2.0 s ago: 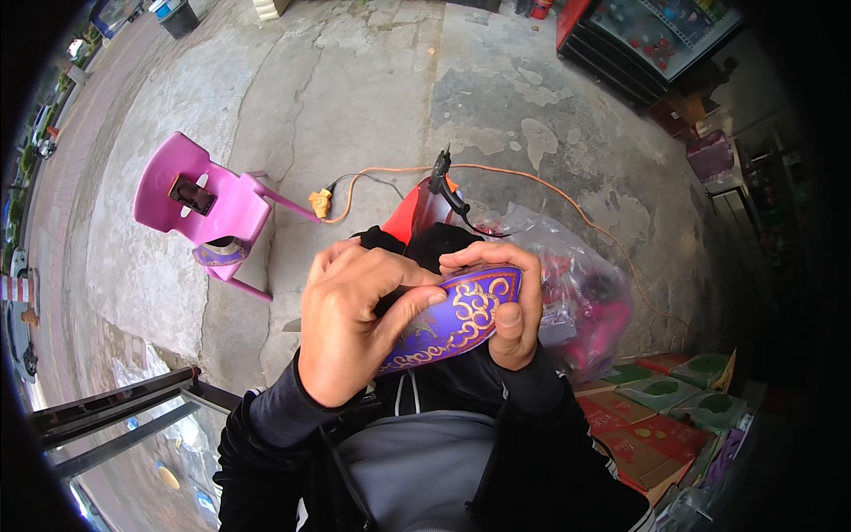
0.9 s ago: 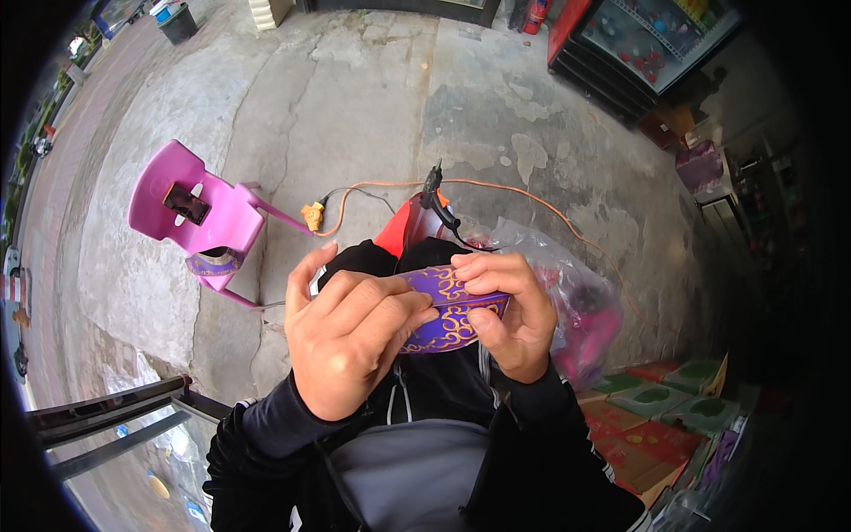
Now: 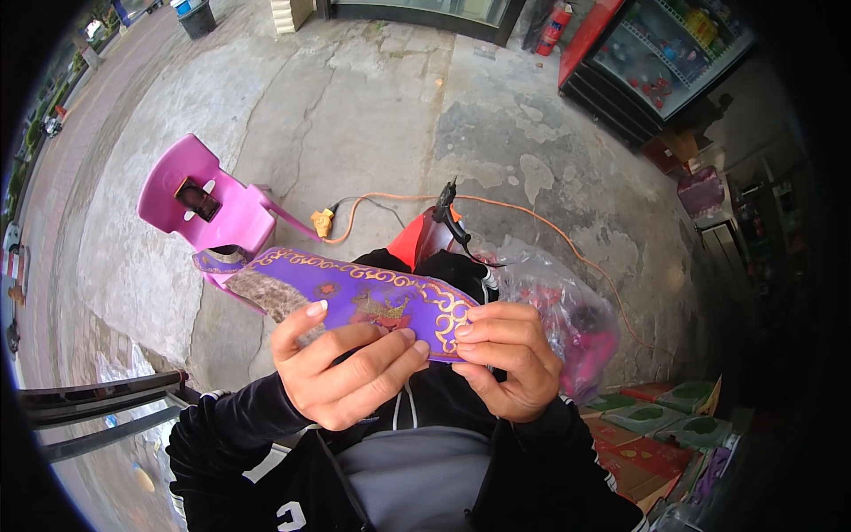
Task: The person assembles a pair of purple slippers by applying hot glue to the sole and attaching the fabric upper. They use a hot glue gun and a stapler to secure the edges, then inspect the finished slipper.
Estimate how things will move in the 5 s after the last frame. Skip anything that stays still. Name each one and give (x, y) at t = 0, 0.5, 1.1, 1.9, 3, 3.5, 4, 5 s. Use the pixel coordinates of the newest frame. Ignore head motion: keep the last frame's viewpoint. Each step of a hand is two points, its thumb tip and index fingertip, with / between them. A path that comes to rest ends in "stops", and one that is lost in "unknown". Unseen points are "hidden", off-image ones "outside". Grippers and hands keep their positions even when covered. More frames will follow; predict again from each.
purple slipper with striped sole: (362, 301) (383, 300) (365, 300) (351, 280) (426, 304) (288, 338) (293, 338) (418, 296)
cream and metal plier stapler: hidden hidden hidden (319, 419) (528, 268) (515, 260) (497, 262) (504, 276)
left hand: (408, 354)/(415, 343) (412, 346)/(412, 329) (407, 350)/(413, 338) (333, 271)/(329, 266) (408, 294)/(407, 289) (426, 300)/(423, 294) (431, 297)/(423, 299) (397, 291)/(391, 271)
right hand: (451, 360)/(463, 348) (452, 347)/(469, 317) (454, 350)/(459, 343) (401, 362)/(402, 332) (671, 198)/(577, 127) (638, 160)/(570, 128) (602, 149)/(564, 142) (481, 283)/(486, 280)

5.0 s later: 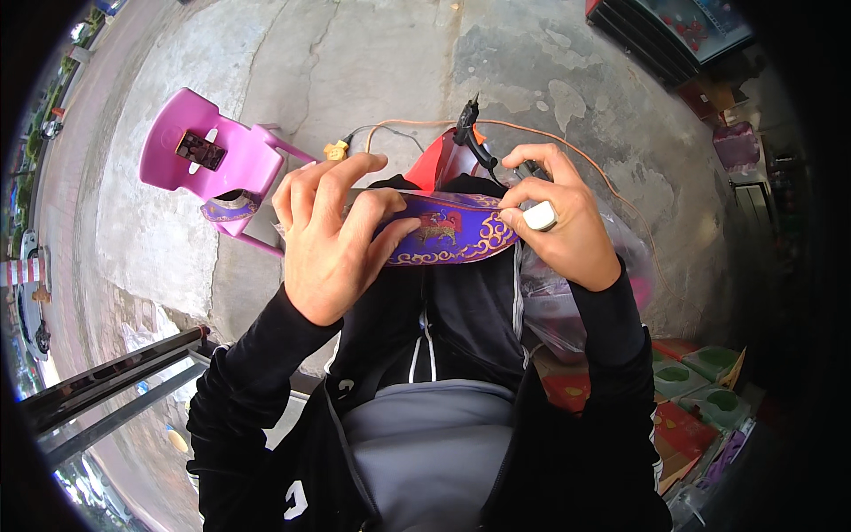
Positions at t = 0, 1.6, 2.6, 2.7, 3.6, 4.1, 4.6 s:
purple slipper with striped sole: (432, 229) (427, 240) (431, 231) (431, 231) (465, 237) (468, 250) (470, 252)
cream and metal plier stapler: (537, 206) (546, 212) (513, 234) (513, 237) (652, 196) (584, 174) (582, 170)
left hand: (407, 224)/(396, 199) (395, 218)/(375, 203) (398, 239)/(399, 228) (398, 241)/(399, 230) (429, 230)/(428, 220) (456, 232)/(446, 228) (452, 232)/(445, 217)
right hand: (509, 213)/(515, 210) (517, 220)/(521, 218) (493, 229)/(497, 221) (493, 231)/(498, 223) (721, 126)/(690, 69) (671, 64)/(598, 26) (647, 50)/(619, 51)

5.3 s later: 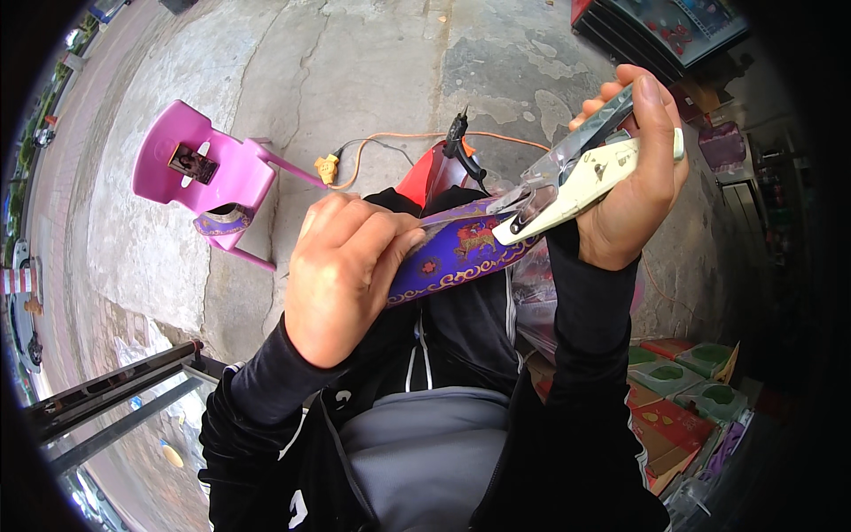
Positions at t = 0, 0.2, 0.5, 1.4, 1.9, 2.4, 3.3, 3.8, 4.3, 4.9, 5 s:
purple slipper with striped sole: (441, 255) (442, 254) (454, 254) (459, 252) (335, 141) (317, 143) (441, 216) (444, 340) (404, 234) (402, 233) (395, 242)
cream and metal plier stapler: (582, 180) (582, 178) (567, 186) (569, 175) (480, 272) (438, 317) stops
left hand: (411, 237)/(409, 226) (413, 237)/(410, 225) (429, 239)/(428, 226) (436, 240)/(435, 228) (274, 130)/(279, 135) (259, 122)/(285, 125) (358, 176)/(332, 96) (379, 356)/(464, 256) (415, 273)/(406, 175) (411, 271)/(380, 159) (403, 252)/(364, 142)
right hand: (648, 81)/(623, 70) (651, 84)/(619, 62) (680, 98)/(613, 48) (663, 80)/(618, 66) (449, 252)/(431, 219) (395, 356)/(366, 309) (491, 154)/(459, 115) (464, 254)/(428, 225) (471, 232)/(454, 207) (452, 242)/(452, 228) (454, 230)/(455, 219)

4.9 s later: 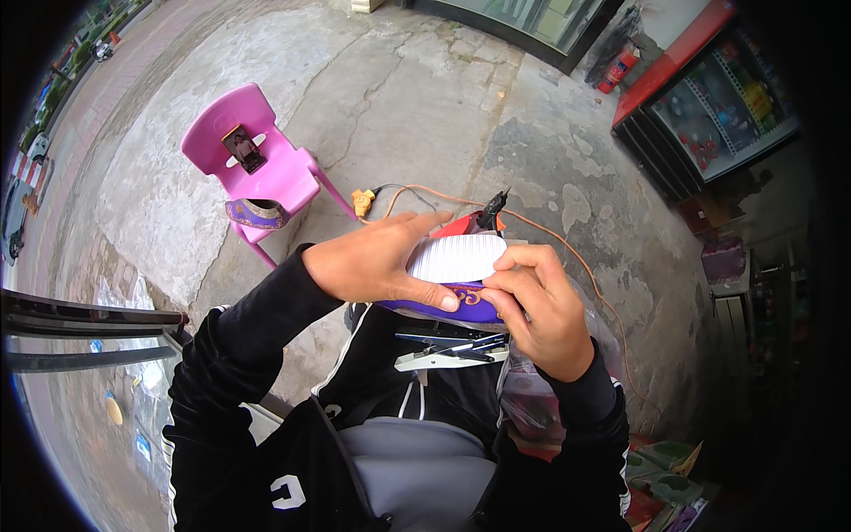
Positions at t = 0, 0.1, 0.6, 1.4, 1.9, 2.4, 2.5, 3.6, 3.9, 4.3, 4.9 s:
purple slipper with striped sole: (449, 277) (441, 283) (448, 288) (440, 244) (434, 215) (387, 202) (379, 199) (363, 193) (356, 184) stops
black hot glue gun: (492, 210) (492, 210) (492, 210) (492, 210) (492, 210) (492, 210) (492, 210) (492, 210) (492, 210) (493, 212) (562, 175)
left hand: (451, 309)/(441, 212) (444, 293)/(435, 194) (431, 336)/(456, 337) (401, 296)/(422, 292) (399, 253)/(427, 243) (402, 273)/(428, 243) (405, 283)/(425, 247) (378, 261)/(384, 229) (364, 227)/(370, 205) (367, 224)/(376, 199) (363, 219)/(377, 196)
right hand: (488, 294)/(495, 283) (491, 286)/(497, 277) (510, 319)/(517, 313) (507, 291)/(520, 286) (490, 268)/(507, 262) (477, 275)/(497, 268) (473, 276)/(493, 272) (522, 248)/(529, 233) (492, 232)/(516, 211) (495, 238)/(513, 215) (561, 195)/(562, 186)

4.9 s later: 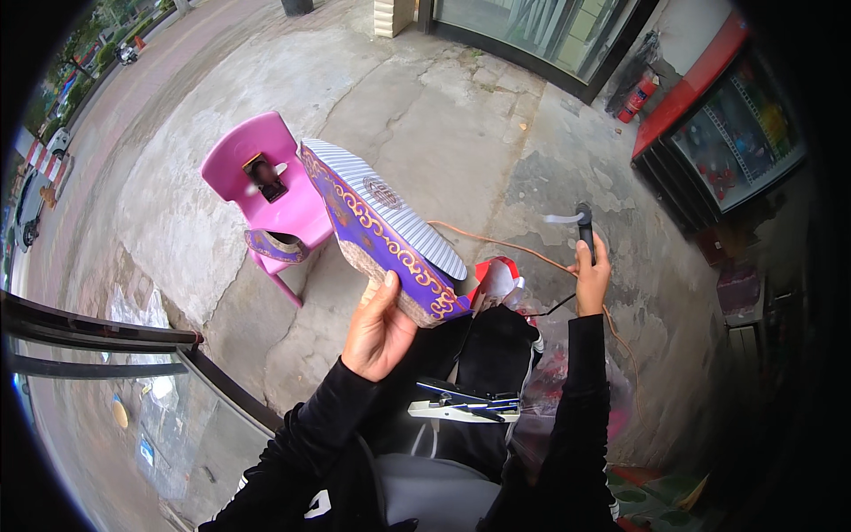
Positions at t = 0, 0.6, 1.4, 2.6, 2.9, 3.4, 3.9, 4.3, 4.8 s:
purple slipper with striped sole: (383, 233) (395, 233) (410, 228) (398, 227) stops
black hot glue gun: (585, 226) (566, 301) (552, 311) (549, 321) (551, 327) (553, 337) (557, 338) (554, 338) (566, 342)
left hand: (386, 274)/(401, 248) (404, 274)/(416, 252) (424, 284)/(436, 259) (403, 282)/(421, 258) (397, 283)/(418, 252) (388, 282)/(413, 248) (386, 284)/(413, 246) (386, 288)/(413, 251) (384, 278)/(412, 245)
right hand: (582, 242)/(583, 232) (559, 325)/(562, 298) (541, 334)/(552, 317) (540, 348)/(543, 328) (537, 356)/(542, 334) (540, 368)/(547, 342) (541, 372)/(549, 345) (539, 369)/(548, 343) (555, 374)/(558, 355)

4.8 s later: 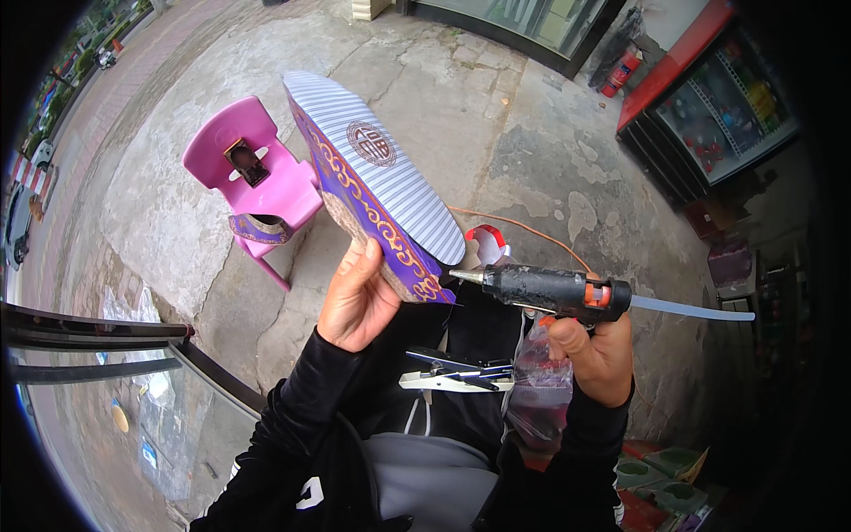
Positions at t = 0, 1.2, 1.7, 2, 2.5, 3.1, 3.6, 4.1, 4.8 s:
purple slipper with striped sole: (372, 189) (338, 188) (338, 188) (338, 187) (349, 193) (360, 189) (414, 174) (419, 171) (448, 190)
black hot glue gun: (553, 291) (533, 284) (538, 283) (539, 288) (557, 238) (553, 202) (504, 231) stops
left hand: (363, 241)/(390, 208) (360, 230)/(366, 205) unknown
right hand: (544, 330)/(547, 312) (511, 316)/(542, 289) (515, 315)/(545, 287) (516, 321)/(545, 291) (547, 261)/(569, 231) (545, 243)/(564, 208) (523, 270)/(501, 284) (502, 277)/(451, 275) (482, 257)/(457, 235)

